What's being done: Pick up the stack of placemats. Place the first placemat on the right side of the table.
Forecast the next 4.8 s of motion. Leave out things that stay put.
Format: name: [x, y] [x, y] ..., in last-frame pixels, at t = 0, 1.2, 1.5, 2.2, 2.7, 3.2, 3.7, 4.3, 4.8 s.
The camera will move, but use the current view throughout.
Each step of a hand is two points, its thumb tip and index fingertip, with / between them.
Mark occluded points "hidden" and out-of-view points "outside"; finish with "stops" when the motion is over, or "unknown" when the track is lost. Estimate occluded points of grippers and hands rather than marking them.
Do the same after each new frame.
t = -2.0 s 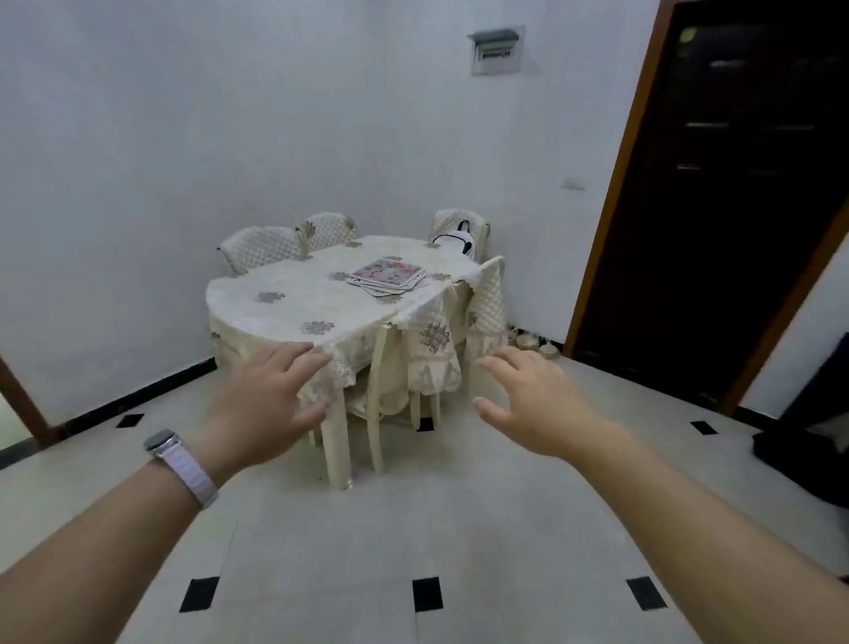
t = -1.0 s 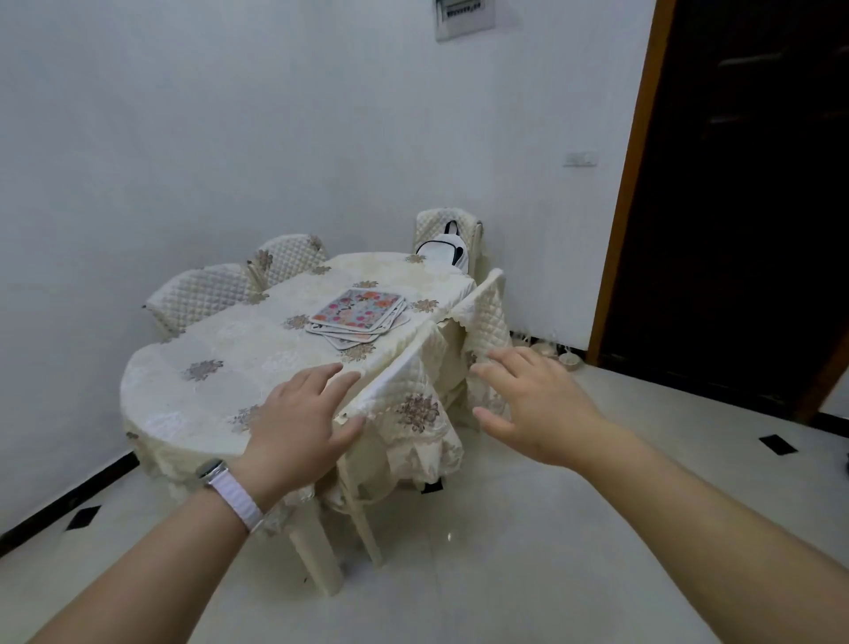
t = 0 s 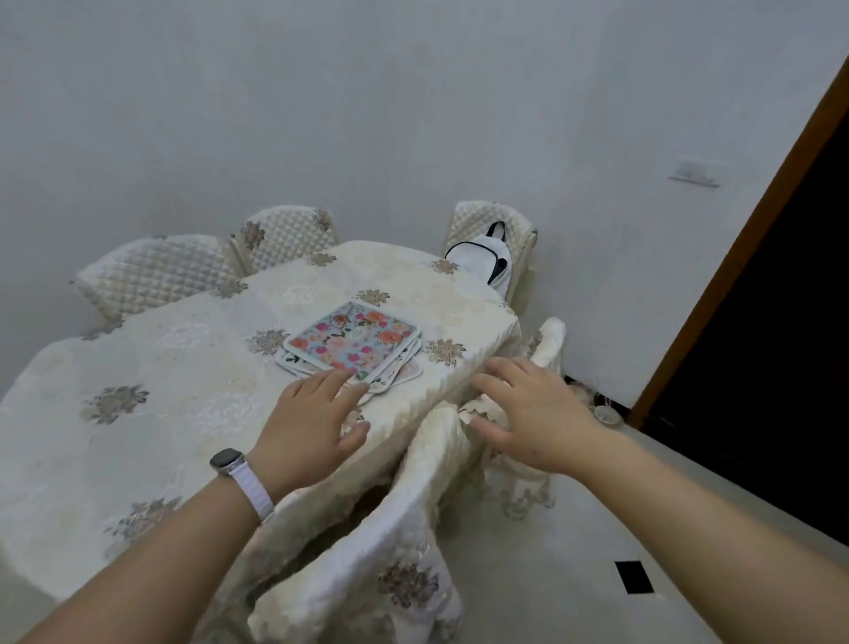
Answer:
blue placemat with pink roses: [354, 339] [354, 339] [354, 339] [360, 339] [360, 338] [384, 349] [413, 346] [386, 354] [368, 375]
left hand: [366, 424]/[360, 395] [345, 369]/[335, 364] [355, 358]/[347, 362] [350, 362]/[342, 375] [353, 363]/[348, 365] [379, 377]/[370, 368] [393, 373]/[383, 369] [393, 370]/[379, 361] [361, 396]/[347, 381]
right hand: [473, 417]/[472, 378] [408, 344]/[401, 331] [411, 331]/[408, 322] [407, 323]/[412, 319] [414, 325]/[413, 321] [432, 334]/[431, 331] [457, 336]/[455, 335] [421, 369]/[420, 362] [423, 352]/[419, 348]

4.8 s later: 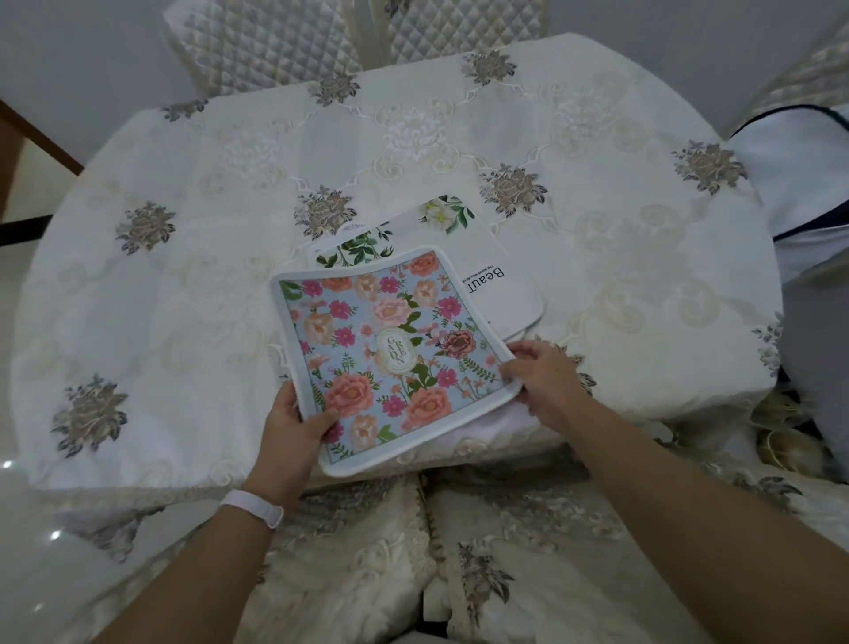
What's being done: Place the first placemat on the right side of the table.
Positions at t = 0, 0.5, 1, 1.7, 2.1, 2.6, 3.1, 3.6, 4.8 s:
blue placemat with pink roses: [394, 355] [376, 356] [480, 371] outside outside outside outside outside [840, 108]
left hand: [334, 410]/[325, 376] [300, 417]/[292, 391] [361, 408]/[356, 377] [817, 602]/outside outside outside outside outside outside
right hand: [499, 372]/[501, 353] [467, 367]/[469, 347] [601, 454]/[619, 435] outside outside outside outside outside outside

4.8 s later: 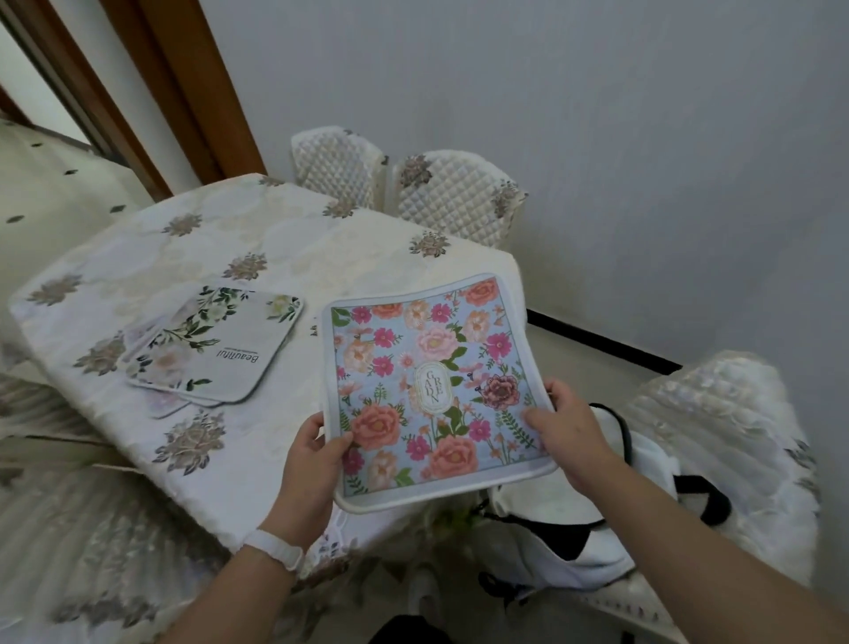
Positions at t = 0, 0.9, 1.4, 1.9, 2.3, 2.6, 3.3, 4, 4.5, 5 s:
blue placemat with pink roses: [431, 389] [419, 368] [429, 383] [429, 385] [429, 385] [434, 387] [435, 385] [436, 386] [428, 377] [428, 377]
left hand: [350, 433]/[348, 420] [377, 409]/[370, 390] [404, 440]/[396, 421] [406, 438]/[384, 423] [436, 473]/[395, 441] [432, 474]/[399, 446] [435, 465]/[406, 447] [442, 454]/[407, 447] [433, 459]/[402, 449] [343, 459]/[322, 452]
right hand: [526, 408]/[522, 397] [488, 352]/[487, 348] [491, 347]/[488, 344] [501, 356]/[497, 344] [517, 373]/[508, 355] [523, 374]/[515, 353] [518, 386]/[516, 355] [518, 387]/[517, 349] [517, 365]/[516, 345] [426, 359]/[419, 345]

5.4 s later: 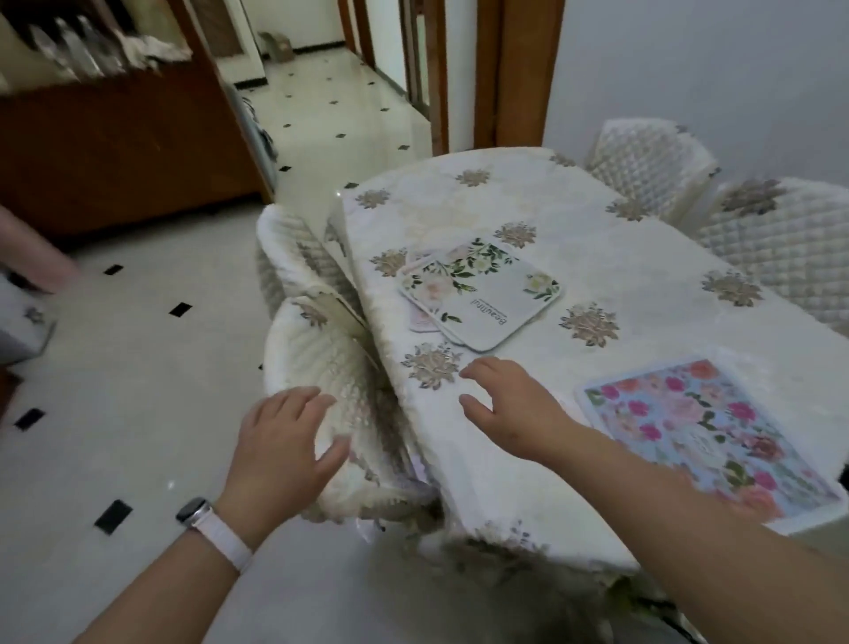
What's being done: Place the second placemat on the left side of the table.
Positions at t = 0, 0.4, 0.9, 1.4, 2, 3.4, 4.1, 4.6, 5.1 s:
white floral "Beautiful" placemat: [480, 291] [480, 291] [480, 291] [480, 291] [480, 291] [469, 292] [437, 284] [420, 290] [413, 281]
left hand: [341, 437]/[326, 407] [69, 513]/[73, 480] [31, 458]/[34, 434] [159, 301]/[162, 293] [319, 263]/[329, 256] [404, 264]/[410, 264] [378, 281]/[384, 272] [361, 270]/[377, 264] [363, 246]/[369, 241]
right hand: [462, 393]/[460, 370] [224, 423]/[234, 393] [192, 369]/[200, 352] [231, 280]/[246, 283] [366, 290]/[384, 285] [444, 336]/[449, 332] [360, 297]/[365, 287] [412, 315]/[430, 322] [386, 312]/[389, 313]

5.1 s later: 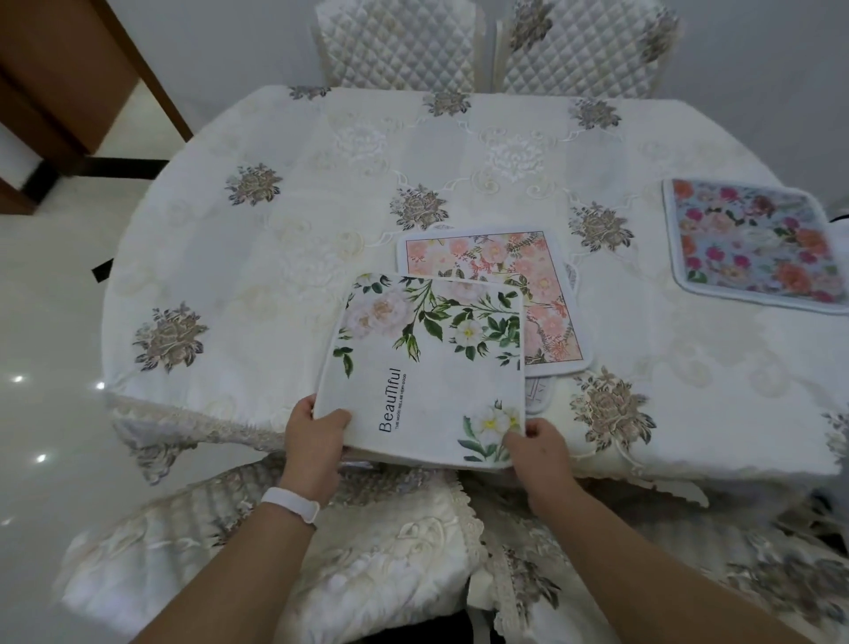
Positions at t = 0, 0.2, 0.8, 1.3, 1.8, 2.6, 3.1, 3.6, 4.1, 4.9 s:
white floral "Beautiful" placemat: [427, 367] [407, 375] [408, 371] [393, 401] [312, 435] outside outside outside outside outside
left hand: [345, 410]/[336, 396] [336, 419]/[325, 397] [379, 435]/[366, 392] [320, 480]/[312, 425] [175, 566]/[162, 497] outside outside outside outside outside
right hand: [507, 434]/[508, 429] [461, 467]/[459, 455] [478, 426]/[480, 413] [529, 389]/[525, 377] [452, 425]/[430, 391] outside outside outside outside outside

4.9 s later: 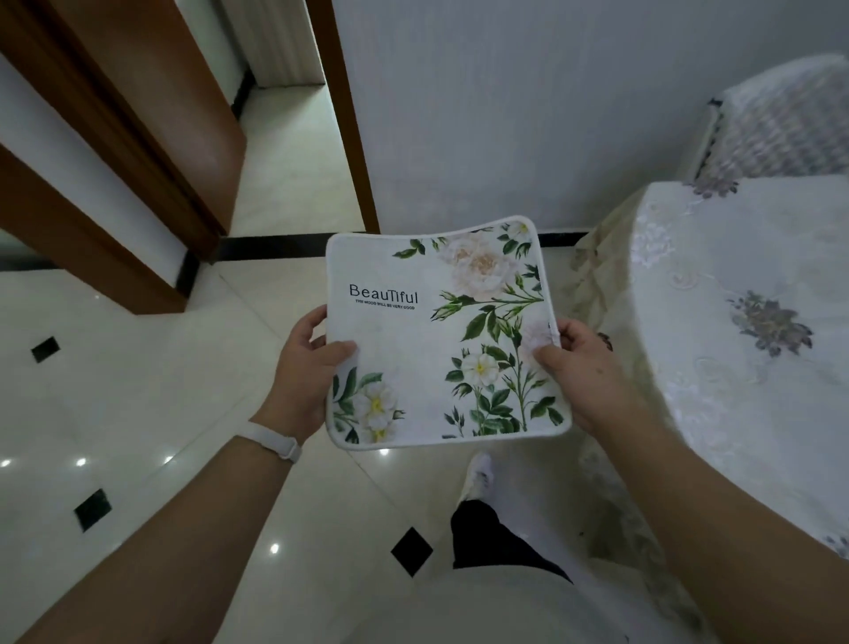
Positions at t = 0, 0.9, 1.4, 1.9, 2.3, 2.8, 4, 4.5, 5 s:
white floral "Beautiful" placemat: [443, 335] [573, 154] [579, 62] [665, 43] outside [837, 13] outside outside outside
left hand: [354, 345]/[337, 311] [504, 145]/[507, 132] [526, 55]/[534, 50] [614, 28]/[619, 29] outside outside outside outside outside
right hand: [537, 349]/[534, 332] [641, 184]/[644, 167] [634, 73]/[636, 66] [715, 63]/[719, 60] [818, 23]/[829, 11] outside outside outside outside

